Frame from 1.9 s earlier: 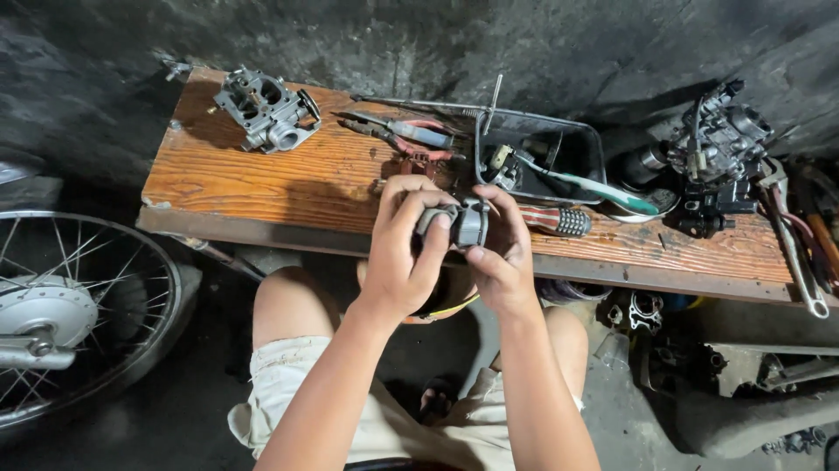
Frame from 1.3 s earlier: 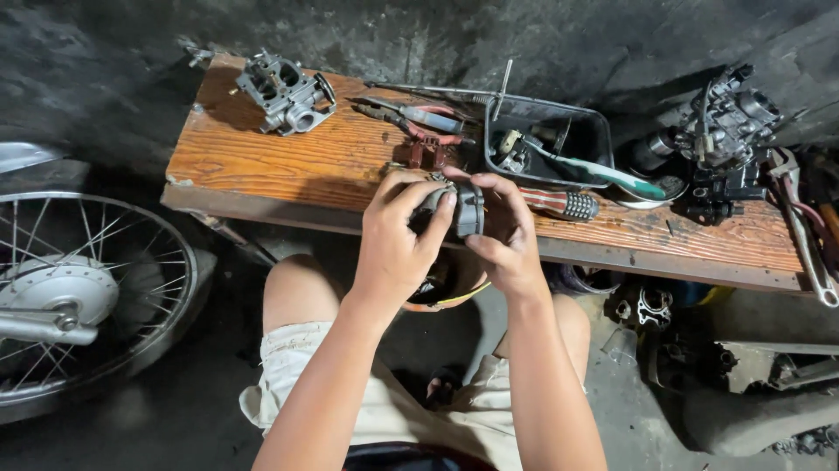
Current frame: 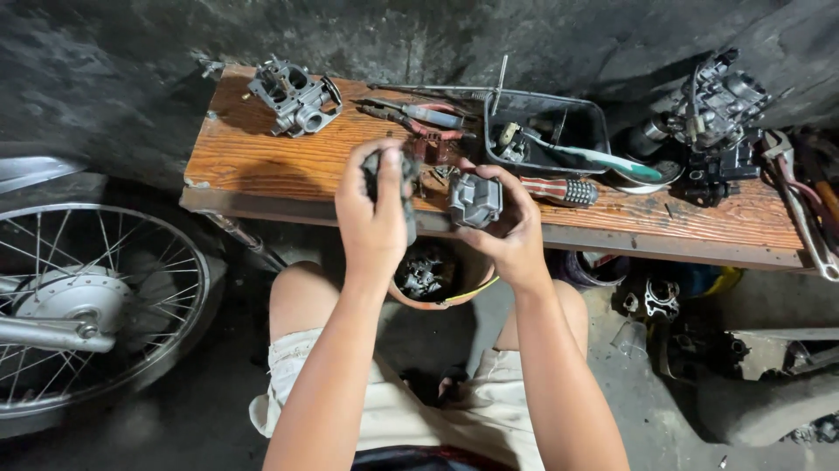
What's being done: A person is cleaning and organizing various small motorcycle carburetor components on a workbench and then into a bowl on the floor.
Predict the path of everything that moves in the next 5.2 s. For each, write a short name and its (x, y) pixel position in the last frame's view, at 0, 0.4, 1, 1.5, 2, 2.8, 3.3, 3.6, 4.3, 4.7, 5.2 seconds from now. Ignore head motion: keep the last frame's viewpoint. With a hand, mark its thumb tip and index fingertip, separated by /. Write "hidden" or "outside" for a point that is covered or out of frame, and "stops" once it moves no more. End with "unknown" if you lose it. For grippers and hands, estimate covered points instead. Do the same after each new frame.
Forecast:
gray cleaning rag: (393, 183) (338, 177) (300, 166) (299, 162) (311, 163) (331, 192) stops
small metal carburetor cover: (475, 200) (477, 195) (381, 110) (364, 108) (353, 112) (364, 144) stops
orange bucket with yellow handle: (438, 275) (438, 275) (438, 275) (438, 275) (438, 275) (438, 275) (438, 275) (438, 275) (437, 277) (436, 311) (433, 307)
left hand: (393, 158)/(405, 146) (306, 145)/(325, 139) (299, 154)/(259, 133) (299, 153)/(267, 132) (299, 148)/(291, 129) (377, 157)/(360, 126) (377, 188)/(363, 165) (419, 266)/(414, 262) (413, 342)/(413, 326) (414, 346)/(406, 342) (396, 315)/(385, 300)
right hand: (450, 232)/(478, 172) (449, 228)/(482, 176) (377, 143)/(391, 77) (355, 134)/(355, 75) (357, 123)/(354, 92) (416, 260)/(411, 249) (468, 232)/(460, 231) (474, 251)/(469, 263) (464, 330)/(465, 313) (459, 353)/(466, 353) (484, 316)/(517, 301)

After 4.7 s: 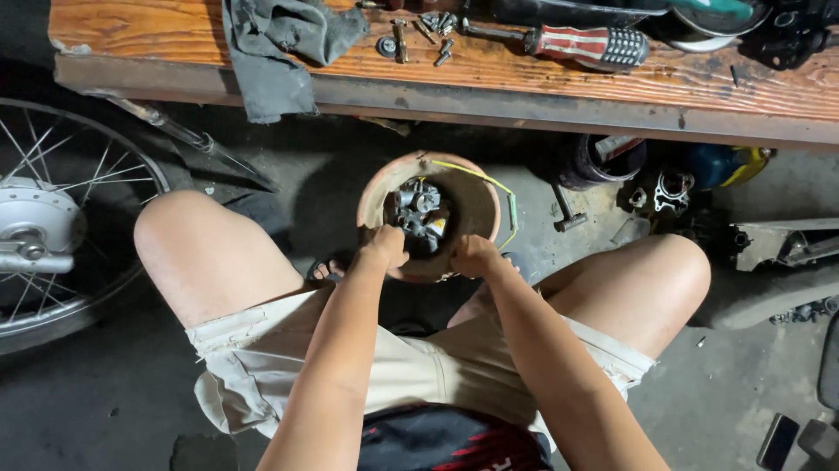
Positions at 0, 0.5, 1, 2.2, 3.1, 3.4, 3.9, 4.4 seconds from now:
orange bucket with yellow handle: (429, 216) (426, 211) (435, 216) (437, 237) (458, 222) (445, 231) stops
large silver carburetor: (418, 200) (418, 200) (418, 200) (428, 201) (345, 170) (312, 171) stops
left hand: (405, 254)/(395, 250) (385, 221)/(371, 204) (370, 214)/(356, 216) (423, 227)/(419, 185) (348, 186)/(321, 159) (282, 188)/(287, 173) (282, 180)/(293, 174) (286, 180)/(294, 169)
right hand: (452, 261)/(460, 260) (482, 222)/(520, 205) (502, 218)/(505, 226) (519, 237)/(532, 233) (533, 231)/(552, 225) (527, 232)/(534, 223) stops

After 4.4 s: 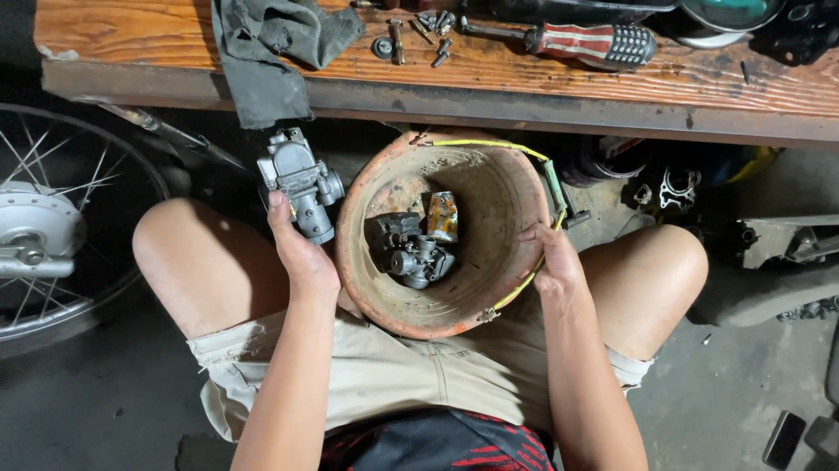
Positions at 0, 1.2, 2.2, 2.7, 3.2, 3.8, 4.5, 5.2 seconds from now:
orange bucket with yellow handle: (443, 234) (455, 220) (465, 220) (453, 215) (434, 233) (434, 230) (440, 214) (429, 215)
large silver carburetor: (300, 183) (339, 201) (340, 215) hidden hidden hidden hidden hidden
small gray carburetor: (418, 260) (418, 260) (418, 260) (418, 260) (418, 260) (434, 265) (424, 202) (394, 190)
small yellow printed can: (443, 216) (443, 216) (443, 216) (443, 216) (443, 216) (443, 216) (430, 174) (426, 194)
left hand: (275, 193)/(285, 180) (354, 202)/(339, 198) (327, 221)/(329, 223) (373, 166)/(368, 170) (424, 283)/(437, 231) (424, 277)/(429, 233) (437, 210)/(414, 183) (409, 201)/(391, 173)
right hand: (525, 240)/(535, 223) (527, 234)/(542, 224) (528, 228)/(548, 224) (526, 224)/(543, 218) (517, 235)/(530, 223) (517, 238)/(530, 226) (525, 218)/(520, 225) (502, 214)/(515, 213)

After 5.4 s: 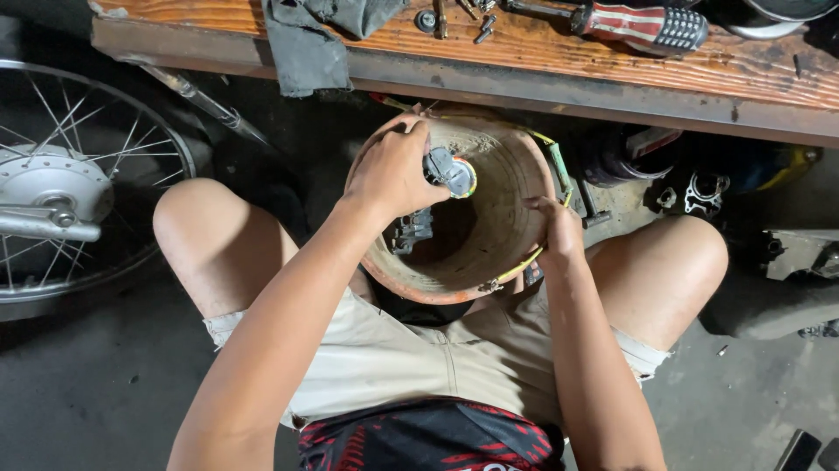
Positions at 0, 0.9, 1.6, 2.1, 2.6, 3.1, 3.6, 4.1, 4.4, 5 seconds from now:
orange bucket with yellow handle: (452, 205) (433, 218) (445, 231) (443, 231) (440, 233) (436, 235) (427, 230) (434, 231) (436, 232) (452, 205)
small gray carburetor: (443, 170) (456, 219) (433, 197) (435, 186) (438, 185) (456, 207) (464, 227) (443, 252) (432, 227) (432, 227)
small yellow printed can: (461, 179) (477, 180) (466, 149) (466, 128) (464, 124) (457, 129) (468, 185) (457, 173) (446, 161) (446, 161)
left hand: (440, 186)/(423, 155) (448, 243)/(452, 207) (442, 229)/(431, 182) (423, 222)/(437, 166) (431, 223)/(440, 163) (454, 245)/(439, 197) (450, 252)/(444, 226) (454, 247)/(457, 230) (446, 156)/(442, 145) (370, 210)/(369, 213)
right hand: (530, 204)/(540, 205) (522, 203)/(532, 206) (529, 210)/(531, 211) (523, 211)/(511, 218) (517, 214)/(502, 217) (516, 223)/(511, 218) (516, 219)/(518, 215) (515, 216)/(521, 210) (513, 222)/(520, 213) (536, 186)/(557, 185)

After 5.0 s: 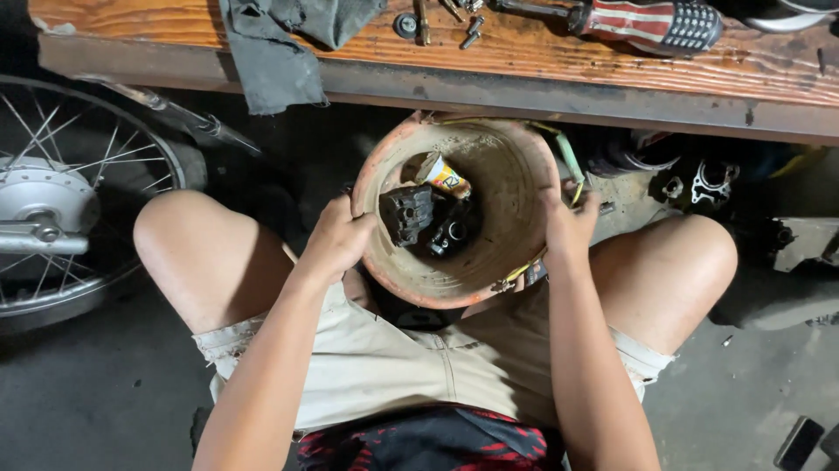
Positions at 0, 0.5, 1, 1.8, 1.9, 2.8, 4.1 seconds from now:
orange bucket with yellow handle: (456, 212) (473, 226) (464, 230) (463, 226) (464, 229) (454, 233) (454, 216)
dark grimy carburetor: (406, 213) (403, 239) (419, 232) (448, 237) (448, 238) (450, 232) (517, 171)
left hand: (371, 221)/(371, 223) (390, 227)/(388, 236) (385, 226)/(382, 237) (383, 233)/(382, 236) (383, 235)/(382, 240) (376, 236)/(373, 242) (374, 231)/(370, 231)
right hand: (543, 190)/(564, 187) (412, 261)/(398, 203) (431, 268)/(425, 206) (477, 264)/(457, 204) (473, 267)/(453, 203) (487, 265)/(477, 199) (552, 209)/(570, 156)

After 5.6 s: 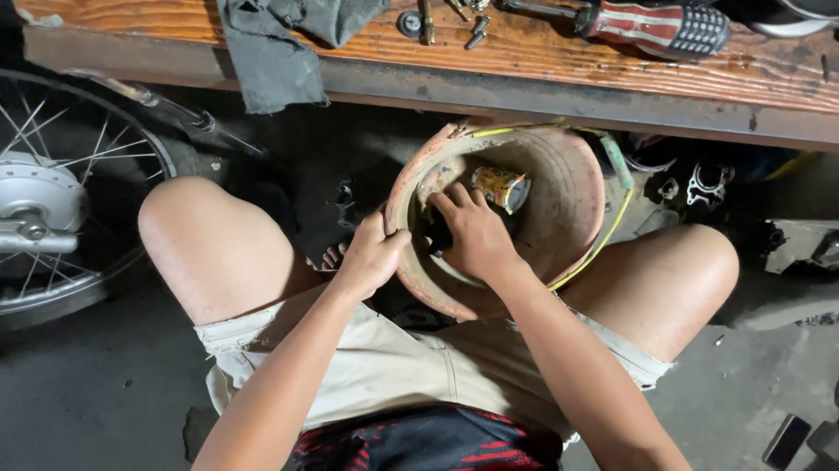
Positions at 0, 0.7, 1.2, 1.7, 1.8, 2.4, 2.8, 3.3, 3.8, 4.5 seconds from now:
orange bucket with yellow handle: (496, 218) (490, 227) (486, 232) (487, 219) (491, 218) (466, 230) (459, 229) (440, 212) (449, 218) (437, 207)
small gray carburetor: hidden (459, 243) (459, 254) (471, 228) (478, 212) (480, 188) (488, 215) (556, 227) (474, 267) (530, 248)
small yellow printed can: (501, 188) (501, 188) (501, 188) (501, 188) (501, 188) (501, 188) (501, 188) (501, 188) (501, 188) (470, 197)
left hand: (412, 233)/(408, 231) (409, 240)/(406, 242) (410, 240)/(402, 244) (403, 224)/(399, 224) (399, 227)/(395, 225) (389, 240)/(382, 242) (384, 238)/(378, 241) (367, 228)/(365, 227) (375, 233)/(370, 234) (367, 228)/(361, 229)
right hand: (448, 253)/(436, 200) (470, 261)/(466, 229) (469, 259)/(452, 214) (478, 254)/(469, 210) (484, 236)/(477, 196) (484, 191)/(494, 177) (497, 198)/(493, 177) (563, 187)/(544, 184) (432, 260)/(439, 250) (501, 223)/(500, 210)

